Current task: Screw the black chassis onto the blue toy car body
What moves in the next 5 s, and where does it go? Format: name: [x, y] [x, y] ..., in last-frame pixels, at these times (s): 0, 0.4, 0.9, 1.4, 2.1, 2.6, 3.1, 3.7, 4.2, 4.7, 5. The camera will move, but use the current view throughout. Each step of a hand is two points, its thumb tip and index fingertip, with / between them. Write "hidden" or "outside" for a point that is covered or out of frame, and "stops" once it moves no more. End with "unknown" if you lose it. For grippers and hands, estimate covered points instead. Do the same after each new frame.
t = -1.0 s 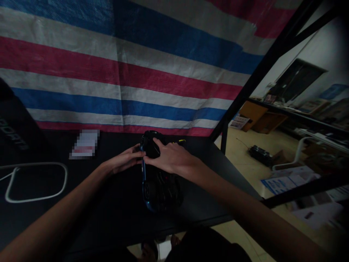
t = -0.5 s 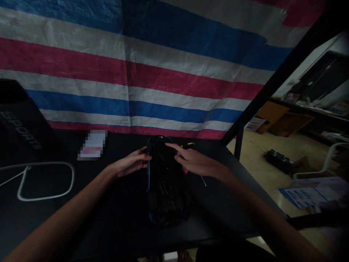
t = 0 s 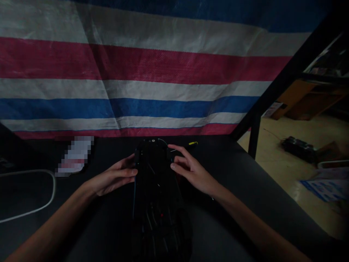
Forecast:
right hand: [171, 165]/[168, 147] [177, 165]/[170, 155] [178, 172]/[170, 149] [174, 176]/[171, 148] [194, 176]/[193, 174] [188, 176]/[187, 176] [177, 181]/[178, 181] [172, 179]/[172, 176] [174, 177]/[172, 175] [178, 182]/[177, 176] [178, 181]/[180, 176]

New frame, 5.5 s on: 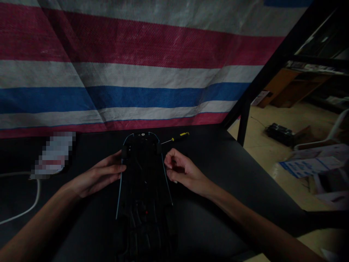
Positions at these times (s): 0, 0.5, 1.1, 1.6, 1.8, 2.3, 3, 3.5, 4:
black-handled screwdriver: hidden hidden hidden hidden hidden hidden [186, 155] [183, 160] [179, 163]
right hand: [166, 177]/[171, 168] [166, 180]/[171, 169] [165, 179]/[168, 178] [168, 177]/[168, 179] [167, 178]/[168, 180] [169, 177]/[167, 177] [191, 149]/[193, 141] [191, 157]/[194, 148] [186, 163]/[182, 158]

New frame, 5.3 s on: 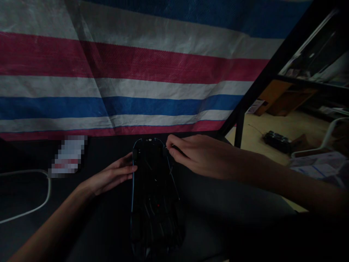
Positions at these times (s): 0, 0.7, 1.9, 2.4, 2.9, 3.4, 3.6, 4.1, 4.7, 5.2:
black-handled screwdriver: [174, 154] [173, 163] [177, 160] [180, 158] [181, 162] [176, 162] [181, 162] [179, 155] [175, 143] [204, 161]
right hand: [172, 155]/[171, 154] [170, 163]/[173, 164] [174, 161]/[176, 160] [174, 162]/[170, 161] [178, 168]/[175, 168] [172, 153]/[176, 161] [176, 167]/[170, 162] [173, 147]/[173, 149] [166, 144]/[169, 151] [202, 169]/[199, 167]

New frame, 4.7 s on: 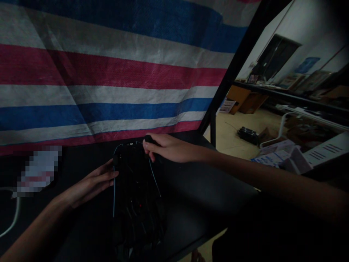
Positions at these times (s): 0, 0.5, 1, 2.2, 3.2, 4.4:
blue toy car body: [135, 193] [135, 193] [136, 194] [136, 199] stops
black-handled screwdriver: [152, 146] [183, 160] [182, 161] [119, 183] [105, 159] [105, 170]
left hand: [118, 172]/[119, 157] [118, 173]/[119, 158] [118, 173]/[121, 158] [115, 179]/[123, 161] [117, 178]/[124, 161] [115, 181]/[118, 172]
right hand: [143, 147]/[147, 153] [182, 168]/[180, 166] [181, 167]/[179, 167] [118, 191]/[113, 186] [88, 164]/[103, 168] [93, 182]/[99, 176]

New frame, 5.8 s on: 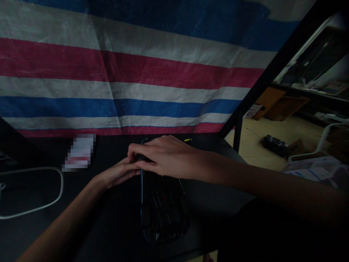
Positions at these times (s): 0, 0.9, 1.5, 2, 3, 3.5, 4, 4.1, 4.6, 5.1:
black-handled screwdriver: [141, 158] [144, 158] [144, 155] [135, 166] [138, 164] [140, 164] [141, 164] [141, 161] [143, 161] [144, 164]
right hand: [138, 166]/[132, 162] [139, 165]/[143, 163] [138, 160]/[144, 158] [127, 173]/[120, 165] [135, 168]/[132, 162] [137, 172]/[134, 168] [140, 171]/[134, 168] [139, 168]/[134, 167] [140, 167]/[136, 163] [140, 169]/[136, 164]

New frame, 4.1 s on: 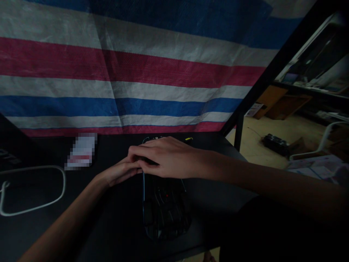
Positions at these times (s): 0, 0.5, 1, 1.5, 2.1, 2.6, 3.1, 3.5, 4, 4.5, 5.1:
left hand: [146, 166]/[143, 162] [145, 166]/[144, 161] [146, 166]/[143, 162] [146, 166]/[144, 162] [145, 166]/[144, 161] [145, 165]/[143, 162] [145, 167]/[142, 163] [143, 170]/[142, 164] [147, 166]/[145, 160] [144, 167]/[144, 162] [147, 165]/[149, 152]
right hand: [141, 166]/[135, 165] [141, 165]/[137, 161] [141, 167]/[137, 162] [141, 167]/[137, 163] [135, 162]/[137, 154] [134, 159]/[138, 151] [132, 164]/[132, 158] [135, 169]/[132, 162] [140, 164]/[140, 160] [134, 163]/[137, 155] [141, 137]/[146, 141]

